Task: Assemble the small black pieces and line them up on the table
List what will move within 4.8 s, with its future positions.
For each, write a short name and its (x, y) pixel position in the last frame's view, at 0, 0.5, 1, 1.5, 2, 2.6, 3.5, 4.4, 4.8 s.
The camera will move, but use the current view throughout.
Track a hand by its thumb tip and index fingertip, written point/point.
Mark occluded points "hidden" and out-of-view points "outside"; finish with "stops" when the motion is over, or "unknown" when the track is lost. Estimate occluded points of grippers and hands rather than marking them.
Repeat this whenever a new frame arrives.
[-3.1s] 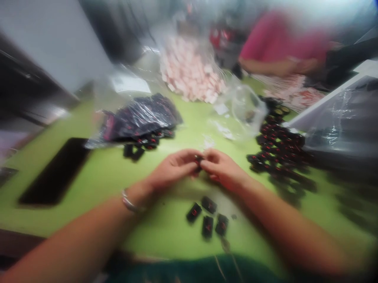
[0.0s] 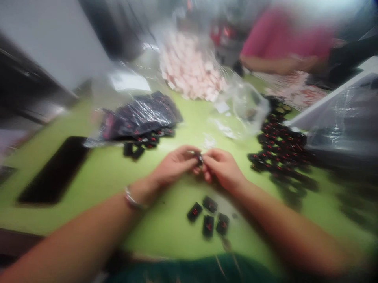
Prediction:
small black plastic piece with red mark: (199, 159) (200, 161) (198, 158) (197, 197) stops
small black plastic piece with red mark: (151, 142) (151, 142) (151, 142) (168, 147) (183, 151) (192, 154) (199, 160) (192, 153) (195, 154)
left hand: (201, 161)/(201, 153) (201, 165)/(203, 157) (198, 160)/(199, 150) (174, 148)/(183, 147) (188, 154)/(183, 148) (193, 160)/(196, 151) (202, 167)/(204, 154) (195, 154)/(191, 145) (196, 157)/(194, 148)
right hand: (201, 157)/(205, 162) (204, 161)/(209, 165) (199, 158)/(204, 165) (213, 159)/(214, 164) (213, 147)/(215, 150) (213, 148)/(212, 152) (202, 159)/(203, 161) (218, 145)/(215, 148) (216, 146)/(214, 148)

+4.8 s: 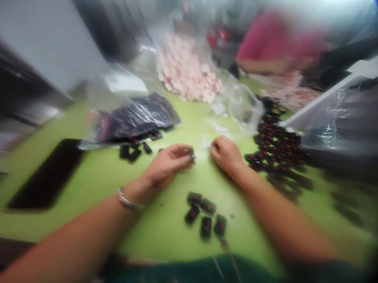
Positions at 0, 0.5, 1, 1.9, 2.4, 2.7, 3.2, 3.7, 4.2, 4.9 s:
small black plastic piece with red mark: (192, 156) (195, 161) (195, 161) (192, 156) (196, 159) stops
left hand: (194, 158)/(192, 149) (197, 163)/(196, 153) (196, 163)/(195, 154) (194, 157)/(192, 148) (198, 164)/(199, 153) (199, 165)/(200, 157) stops
right hand: (214, 147)/(212, 149) (202, 159)/(200, 161) (203, 159)/(203, 164) (207, 162)/(200, 149) (199, 159)/(202, 163) (198, 163)/(203, 164) (199, 159)/(203, 164) (201, 161)/(205, 166) stops

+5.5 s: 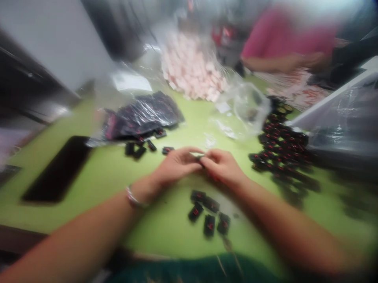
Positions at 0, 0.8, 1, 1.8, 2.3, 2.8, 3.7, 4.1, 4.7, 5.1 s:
small black plastic piece with red mark: (201, 160) (206, 190) stops
small black plastic piece with red mark: (168, 150) (174, 149) (183, 147) (194, 155) (197, 159) (197, 159) (192, 149) (189, 148) (191, 149) (196, 156)
left hand: (205, 167)/(205, 155) (176, 152)/(177, 151) (187, 151)/(187, 141) (197, 153)/(201, 148) (200, 158)/(204, 153) (200, 159)/(201, 155) (193, 147)/(191, 146) (191, 145)/(189, 144) (193, 148)/(192, 144) (198, 155)/(199, 149)
right hand: (202, 158)/(207, 166) (229, 144)/(225, 146) (224, 142)/(220, 144) (212, 151)/(210, 154) (206, 160)/(203, 163) (206, 160)/(202, 163) (217, 143)/(210, 133) (203, 166)/(202, 149) (215, 156)/(214, 157) (211, 157)/(210, 161)

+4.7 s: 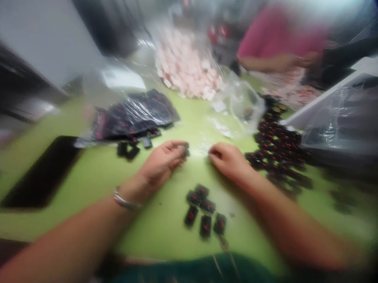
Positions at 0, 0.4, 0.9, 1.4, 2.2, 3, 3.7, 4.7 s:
small black plastic piece with red mark: (185, 149) (190, 156) (194, 160) (196, 161) (194, 159) (197, 162) stops
left hand: (188, 147)/(187, 144) (193, 155)/(195, 149) (196, 160)/(199, 153) (197, 164)/(200, 157) (199, 163)/(197, 157) (199, 165)/(199, 158) (199, 164)/(198, 156) (199, 167)/(200, 159)
right hand: (211, 155)/(209, 157) (207, 157)/(206, 161) (202, 160)/(200, 163) (197, 162)/(201, 163) (198, 160)/(203, 165) (199, 162)/(203, 164) (199, 161)/(203, 165) (200, 166)/(203, 166)

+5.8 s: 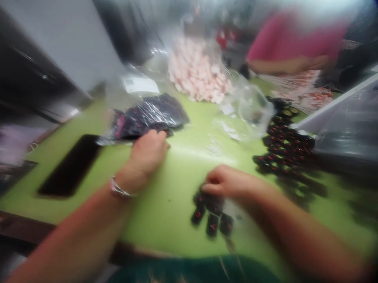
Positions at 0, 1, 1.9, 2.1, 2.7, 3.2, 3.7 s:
small black plastic piece with red mark: hidden (196, 155) (201, 160) (201, 161) (203, 161) (196, 151) (198, 154)
left hand: (168, 144)/(164, 140) (198, 154)/(199, 149) (205, 160)/(207, 155) (205, 160)/(206, 156) (203, 161)/(204, 154) (196, 149)/(196, 144) (200, 153)/(198, 147)
right hand: (204, 185)/(214, 191) (227, 145)/(225, 149) (206, 159)/(205, 163) (206, 160)/(205, 164) (208, 160)/(208, 155) (212, 150)/(210, 153) (210, 154)/(208, 157)

